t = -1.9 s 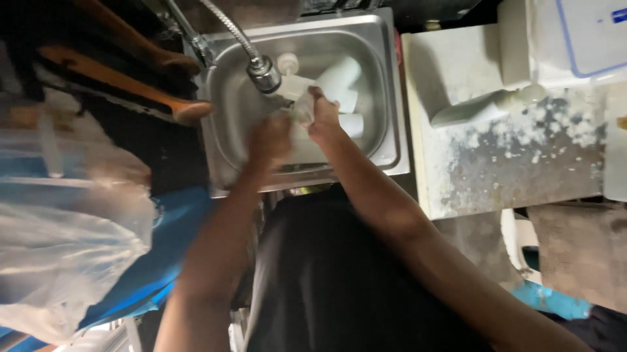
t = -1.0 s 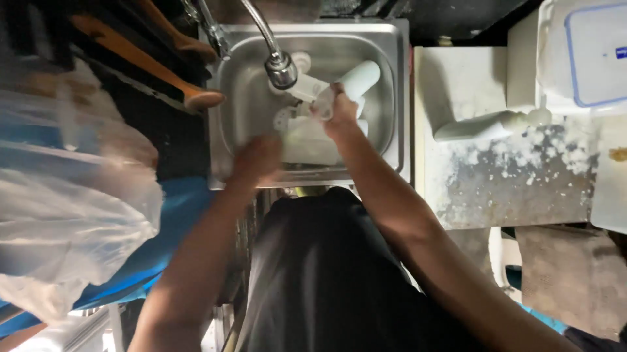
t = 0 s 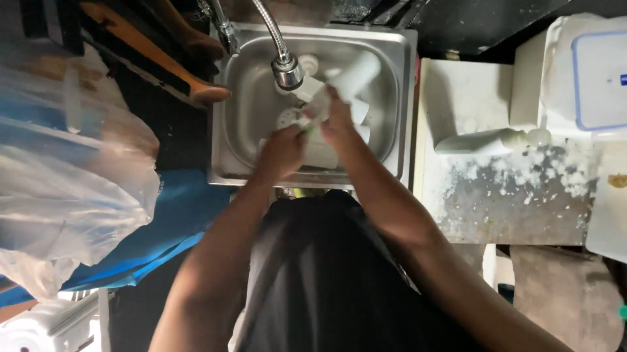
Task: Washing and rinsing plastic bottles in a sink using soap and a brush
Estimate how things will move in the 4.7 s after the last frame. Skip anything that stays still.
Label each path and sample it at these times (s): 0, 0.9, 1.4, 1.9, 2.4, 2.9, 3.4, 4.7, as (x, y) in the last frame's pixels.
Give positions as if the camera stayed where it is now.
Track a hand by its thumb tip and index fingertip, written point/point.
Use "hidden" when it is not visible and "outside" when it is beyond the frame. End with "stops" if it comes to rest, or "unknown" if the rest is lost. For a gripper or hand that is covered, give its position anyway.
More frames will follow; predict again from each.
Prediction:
translucent white plastic bottle: (350, 82) (343, 93) (339, 83) (342, 83) (346, 85) (348, 91) (345, 87) (354, 89)
bottle brush with green handle: (312, 122) (312, 131) (297, 135) (282, 139) (301, 122) (307, 155) (318, 145) (315, 148)
left hand: (303, 132)/(301, 131) (309, 136)/(306, 132) (290, 169)/(289, 153) (275, 175)/(272, 158) (284, 153)/(284, 138) (288, 177)/(287, 171) (300, 160)/(307, 167) (293, 175)/(294, 158)
right hand: (316, 82)/(324, 92) (334, 95)/(329, 108) (319, 91)/(317, 101) (317, 93)/(311, 100) (344, 108)/(329, 117) (329, 95)/(328, 100) (347, 89)/(329, 99) (354, 97)/(348, 113)

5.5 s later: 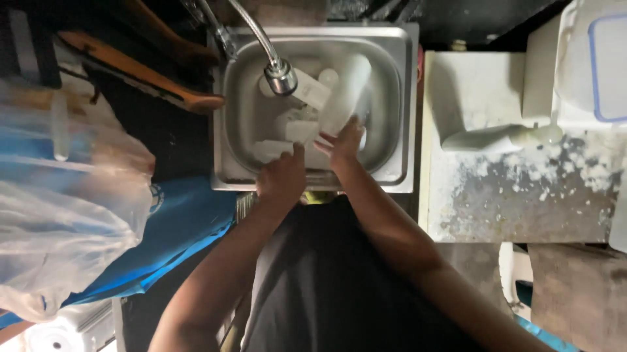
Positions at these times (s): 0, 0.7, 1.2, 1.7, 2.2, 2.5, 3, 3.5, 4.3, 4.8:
translucent white plastic bottle: (346, 95) (340, 92) (349, 92) (357, 81) (360, 88) (356, 89) (356, 85) (352, 80) (358, 91) (354, 91)
bottle brush with green handle: (311, 139) (315, 141) (327, 147) (321, 148) (319, 147) (307, 140) (328, 124) (329, 122) (325, 133) (313, 130)
left hand: (298, 166)/(296, 145) (309, 160)/(312, 154) (314, 166)/(315, 167) (305, 181)/(305, 166) (307, 171)/(309, 170) (297, 152)/(291, 149) (324, 136)/(323, 133) (321, 133)/(327, 137) (321, 131)/(317, 141) (313, 130)/(310, 126)
right hand: (356, 112)/(358, 128) (341, 106)/(326, 121) (335, 99)/(325, 111) (339, 89)/(345, 104) (342, 96)/(339, 106) (336, 94)/(328, 104) (327, 98)/(326, 103) (326, 99)/(324, 108) (326, 97)/(326, 108) (319, 92)/(319, 103)

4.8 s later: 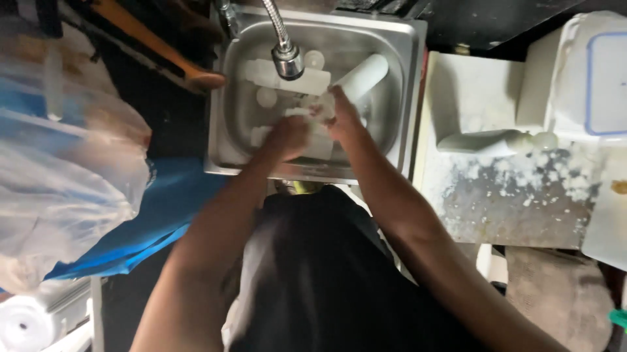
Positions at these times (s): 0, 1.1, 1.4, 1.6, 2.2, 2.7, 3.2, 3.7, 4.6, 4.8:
translucent white plastic bottle: (358, 80) (351, 82) (351, 79) (348, 76) (341, 87) (349, 100) (300, 110) (197, 145) (318, 127) (335, 126)
bottle brush with green handle: (315, 115) (294, 122) (298, 126) (280, 135) (253, 143) (237, 116) (265, 98) stops
translucent plastic bottle cap: (266, 98) (266, 98) (266, 98) (266, 98) (266, 98) (266, 98) hidden hidden (362, 102) (373, 110)
left hand: (314, 117)/(310, 113) (284, 149)/(278, 136) (280, 151)/(277, 144) (248, 167)/(248, 160) (240, 183)/(237, 179) (225, 155)/(219, 140) (324, 136)/(304, 97) (251, 147)/(206, 133) (320, 147)/(313, 110) (327, 136)/(327, 105)
right hand: (323, 78)/(321, 89) (329, 81)/(322, 89) (324, 78)/(314, 84) (320, 76)/(315, 86) (349, 84)/(335, 97) (366, 110)/(372, 127) (330, 112)/(330, 99) (274, 111)/(282, 110) (373, 87)/(361, 90) (381, 84)/(363, 92)

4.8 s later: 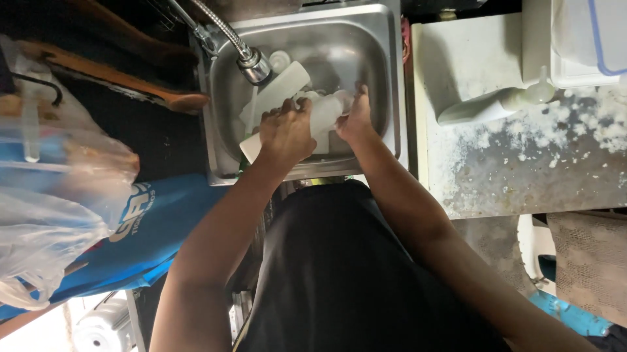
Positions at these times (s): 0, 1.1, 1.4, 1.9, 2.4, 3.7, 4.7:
translucent white plastic bottle: (296, 125) (313, 84) stops
bottle brush with green handle: (253, 106) (250, 107) (251, 117) (300, 114) (297, 125) (308, 126) (242, 143)
translucent plastic bottle cap: (348, 101) (360, 98) (345, 84) (322, 75) (317, 87) (329, 67) (351, 61)
left hand: (307, 135)/(301, 104) (258, 129)/(243, 116) (243, 147)/(236, 138) (279, 140)/(282, 128) (284, 149)/(289, 152) (295, 142)/(302, 155) (235, 178)/(236, 174)
right hand: (354, 73)/(342, 84) (375, 79)/(355, 88) (354, 65)/(342, 73) (340, 54)/(320, 59) (327, 69)/(316, 71) (324, 59)/(318, 67) (331, 81)/(338, 71)

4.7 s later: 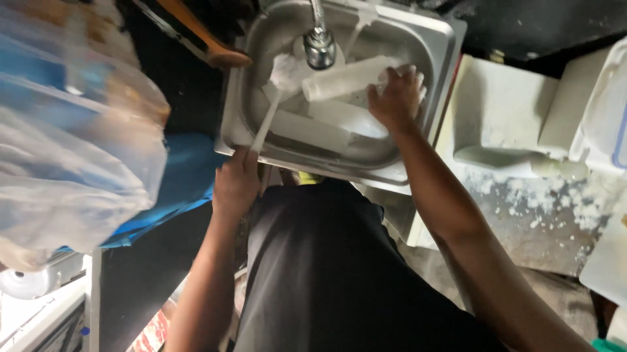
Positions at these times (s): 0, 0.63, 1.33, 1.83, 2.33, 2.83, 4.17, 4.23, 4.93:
translucent white plastic bottle: (347, 79) (347, 79) (363, 79) (353, 63) (364, 59) (362, 57) (280, 69) stops
bottle brush with green handle: (266, 122) (249, 131) (295, 93) stops
translucent plastic bottle cap: (303, 48) (303, 48) (378, 134) (363, 124) (360, 122) (359, 121) (382, 131) (381, 145) (395, 135)
left hand: (251, 157)/(250, 152) (241, 179)/(237, 148) (349, 106)/(345, 69) (377, 87)/(343, 75) (385, 97)/(363, 72) (381, 89)/(365, 63) (279, 134)/(259, 110) (278, 139)/(260, 120) (275, 132)/(267, 128)
right hand: (372, 88)/(383, 81) (307, 39)/(308, 44) (397, 115)/(380, 120) (383, 111)/(370, 118) (388, 109)/(371, 109) (387, 111)/(371, 110) (401, 129)/(378, 130) (403, 131)/(376, 135) (406, 131)/(381, 135)

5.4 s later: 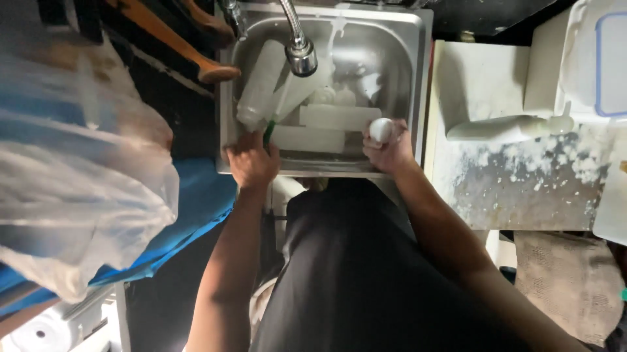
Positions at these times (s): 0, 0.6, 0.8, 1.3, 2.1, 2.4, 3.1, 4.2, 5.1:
bottle brush with green handle: (280, 101) (280, 101) (280, 101) (280, 101) (321, 137) (342, 129) (318, 123) (321, 120) (285, 118)
translucent plastic bottle cap: (382, 130) (378, 126) (377, 125) (378, 127) (354, 94) (360, 89) (339, 83) (344, 74) (366, 61)
left hand: (270, 145)/(260, 139) (269, 141)/(261, 138) (269, 140)/(259, 137) (268, 141)/(260, 137) (287, 182)/(293, 149) (312, 166)/(313, 150) (295, 161)/(297, 149) (306, 138)/(308, 146) (267, 152)/(268, 150)
right hand: (395, 118)/(368, 123) (389, 116)/(366, 119) (389, 115)/(365, 118) (389, 115)/(366, 119) (366, 80)/(360, 87) (376, 68)/(358, 75) (342, 60)/(339, 74) (333, 79)/(341, 67) (341, 82)/(347, 56)

